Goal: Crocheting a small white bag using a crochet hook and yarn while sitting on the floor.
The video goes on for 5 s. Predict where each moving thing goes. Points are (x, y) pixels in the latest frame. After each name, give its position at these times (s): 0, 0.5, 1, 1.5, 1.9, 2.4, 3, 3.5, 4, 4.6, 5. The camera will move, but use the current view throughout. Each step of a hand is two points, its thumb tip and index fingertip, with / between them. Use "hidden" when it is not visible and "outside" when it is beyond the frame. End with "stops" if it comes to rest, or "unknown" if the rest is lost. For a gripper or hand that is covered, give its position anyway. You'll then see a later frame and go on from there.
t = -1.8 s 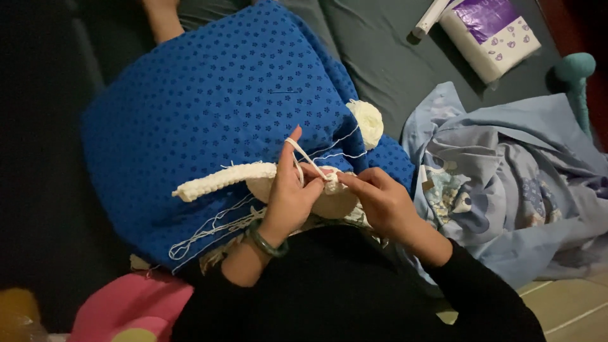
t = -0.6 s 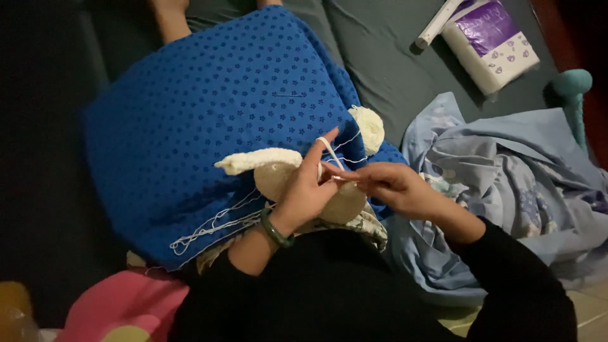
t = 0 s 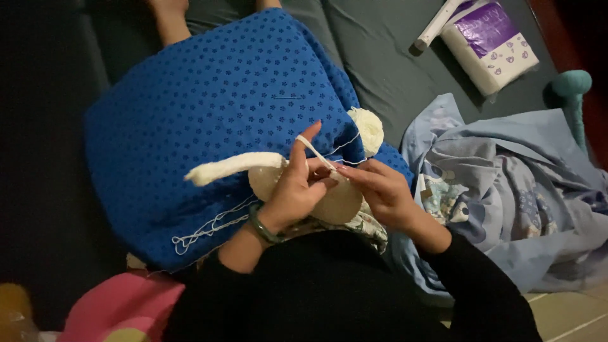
small white crocheted bag: (323, 197) (330, 194) (321, 191) (324, 198) (334, 201) (331, 205) (331, 210) (328, 212) (328, 203) (324, 196) (279, 220)
metal crochet hook: (338, 168) (348, 163) (333, 166) (335, 169) (353, 169) (354, 171) (355, 178) (355, 186) (354, 169) (344, 158) (274, 199)
loose strands of white yarn: (313, 150) (318, 157) (310, 172) (317, 175) (331, 159) (335, 158) (343, 168) (344, 182) (337, 158) (326, 143) (236, 192)
left hand: (331, 183)/(313, 124) (333, 172)/(338, 140) (339, 198)/(316, 191) (314, 189)/(329, 188) (344, 185)/(340, 159) (337, 186)/(342, 152) (332, 189)/(352, 166) (330, 200)/(355, 186) (331, 182)/(346, 155) (330, 169)/(333, 136) (265, 212)/(236, 174)
right hand: (355, 180)/(342, 168) (359, 172)/(340, 151) (356, 183)/(337, 162) (352, 186)/(336, 163) (357, 176)/(355, 158) (372, 174)/(359, 170) (375, 176)/(364, 174) (380, 189)/(366, 183) (366, 174)/(354, 167) (360, 164)/(348, 158) (288, 205)/(270, 182)

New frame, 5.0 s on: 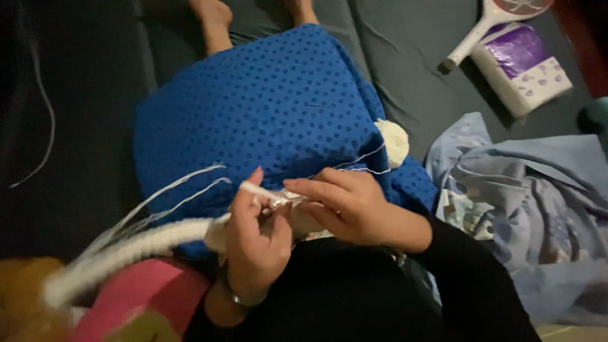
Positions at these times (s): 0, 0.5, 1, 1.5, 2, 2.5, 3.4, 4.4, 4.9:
small white crocheted bag: (296, 220) (248, 203) (283, 206) (284, 202) (288, 202) (302, 204) (299, 222) (295, 203) (297, 200)
metal crochet hook: (293, 199) (298, 155) (311, 154) (308, 172) (304, 165) (302, 166) (294, 186) (288, 170) (301, 170)
loose strands of white yarn: (257, 191) (288, 148) (297, 144) (293, 155) (274, 167) (293, 170) (292, 158) (261, 151) (274, 150)
left hand: (283, 212)/(258, 174) (296, 169)/(288, 137) (303, 167)/(291, 133) (296, 180)/(302, 146) (286, 176)/(285, 174) (303, 181)/(304, 166) (303, 223)/(299, 147) (283, 176)/(263, 135) (288, 173)/(276, 131)
right hand: (305, 207)/(290, 182) (305, 162)/(301, 141) (320, 159)/(319, 152) (318, 171)/(320, 169) (319, 171)/(311, 157) (316, 171)/(312, 168) (323, 185)/(313, 190) (304, 173)/(293, 167) (318, 176)/(302, 165)

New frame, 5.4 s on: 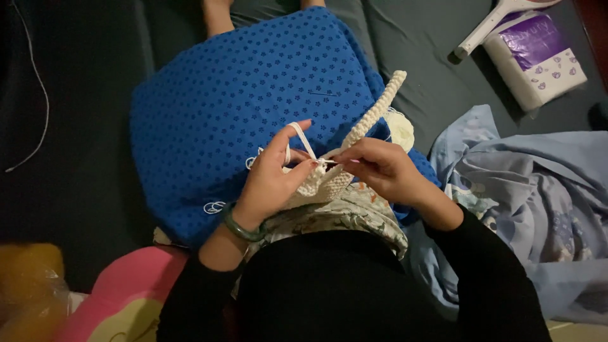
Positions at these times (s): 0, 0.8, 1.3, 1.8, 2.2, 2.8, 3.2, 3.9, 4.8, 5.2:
small white crocheted bag: (321, 187) (323, 187) (328, 189) (320, 203) (306, 203) (298, 190) (297, 182) (303, 185) (305, 191) (310, 196)
metal crochet hook: (328, 161) (331, 167) (336, 166) (332, 164) (287, 177) (310, 144) (321, 128) (324, 131) (321, 144) (333, 158)
loose strands of white yarn: (303, 140) (303, 142) (311, 143) (306, 150) (271, 177) (270, 144) (289, 147) (300, 132) (303, 128) (318, 138)
left hand: (313, 164)/(308, 118) (311, 168)/(308, 122) (324, 182)/(315, 123) (325, 185)/(305, 134) (245, 158)/(248, 141) (289, 153)/(283, 135) (295, 134)/(282, 124) (291, 147)/(300, 135) (318, 159)/(306, 118) (324, 163)/(319, 126)
right hand: (344, 162)/(336, 159) (349, 167)/(341, 162) (353, 165)/(334, 155) (350, 165)/(328, 158) (316, 177)/(294, 174) (332, 152)/(317, 142) (335, 138)/(322, 123) (337, 142)/(326, 127) (337, 148)/(330, 138) (359, 150)/(340, 158)

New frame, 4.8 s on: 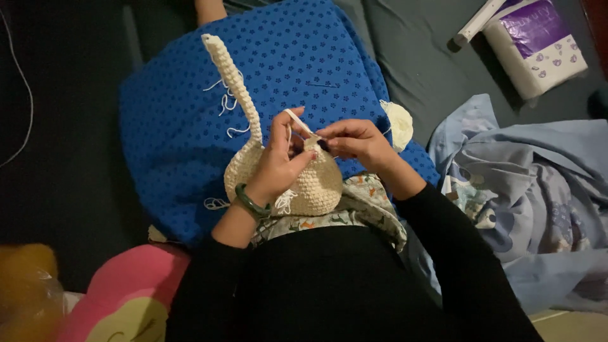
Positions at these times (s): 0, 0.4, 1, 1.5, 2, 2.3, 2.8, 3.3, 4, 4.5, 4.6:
small white crocheted bag: (301, 185) (306, 191) (322, 192) (321, 187) (317, 184) (318, 183) (322, 188) (335, 178) (343, 178) stops
metal crochet hook: (316, 137) (329, 151) (332, 159) (320, 154) (323, 157) (324, 157) (340, 150) (346, 139) (357, 139) (358, 135) (362, 134)
loose strands of white yarn: (297, 121) (313, 130) (304, 138) (294, 144) (294, 135) (293, 130) (318, 129) (336, 123) (340, 127) (336, 114) (342, 113)
left hand: (313, 153)/(300, 110) (319, 156)/(314, 118) (321, 160)/(304, 127) (314, 165)/(296, 131) (315, 159)/(293, 124) (311, 156)/(292, 116) (322, 160)/(319, 114) (340, 153)/(340, 117) (341, 145)/(346, 113) (351, 142)/(339, 95) (351, 144)/(344, 96)
right hand: (333, 141)/(325, 131) (355, 142)/(336, 151) (344, 166)/(321, 154) (337, 171)/(320, 159) (335, 162)/(328, 157) (344, 161)/(323, 147) (374, 162)/(345, 149) (362, 141)/(348, 133) (368, 144)/(349, 135) (376, 139)/(363, 127) (372, 133)/(370, 130)

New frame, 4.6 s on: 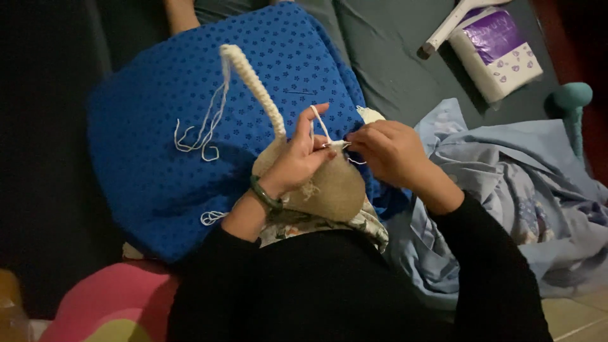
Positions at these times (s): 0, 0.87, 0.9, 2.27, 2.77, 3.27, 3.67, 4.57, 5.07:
small white crocheted bag: (321, 185) (323, 199) (323, 199) (329, 204) (324, 171) (318, 166) (317, 166) stops
metal crochet hook: (341, 143) (349, 159) (349, 159) (359, 173) (329, 118) (336, 97) stops
loose strands of white yarn: (320, 123) (321, 139) (322, 139) (335, 152) (311, 110) (260, 188) (243, 184) (224, 196) (160, 225)
left hand: (330, 152)/(322, 106) (332, 171)/(328, 119) (332, 173)/(328, 120) (333, 185)/(345, 136) (320, 136)/(314, 107) (258, 185)/(260, 166) (230, 200)/(228, 194) (173, 239)/(174, 242) (65, 296)/(7, 292)
right hand: (350, 142)/(349, 139) (366, 161)/(356, 157) (369, 163)/(358, 159) (378, 168)/(372, 168) (351, 129)/(335, 113) (347, 116)/(336, 95) (345, 115)/(333, 95) (347, 118)/(334, 93) (347, 121)/(335, 97)

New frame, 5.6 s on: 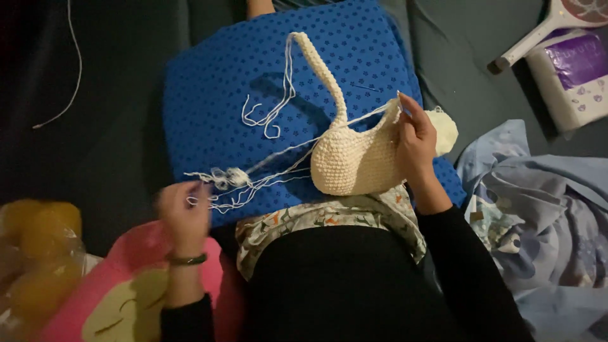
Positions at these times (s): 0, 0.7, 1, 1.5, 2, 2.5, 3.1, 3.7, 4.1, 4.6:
small white crocheted bag: (358, 161) (355, 162) (354, 161) (358, 160) (368, 162) (373, 164) (366, 163) (373, 163) stops
metal crochet hook: (400, 99) (400, 100) (399, 99) (403, 99) (395, 104) (393, 112) (389, 114) (401, 111) (394, 113) (399, 117)
loose strands of white yarn: (228, 180) (243, 191) (247, 187) (152, 256) (226, 200) (377, 116) (382, 100) (388, 104) stops
left hand: (208, 187)/(200, 184) (229, 189)/(231, 192) (256, 193)/(255, 177) (131, 274)/(128, 267) (355, 155)/(351, 144) (361, 131)/(371, 132) (378, 126)/(383, 101) (386, 128)/(390, 106) (383, 133)/(390, 109) (387, 133)/(393, 109)
right hand: (406, 117)/(401, 98) (406, 116)/(402, 96) (405, 117)/(401, 96) (408, 121)/(403, 98) (408, 127)/(399, 104) (405, 130)/(393, 108) (396, 127)/(389, 109) (413, 119)/(399, 106) (408, 120)/(396, 105) (409, 124)/(395, 113)

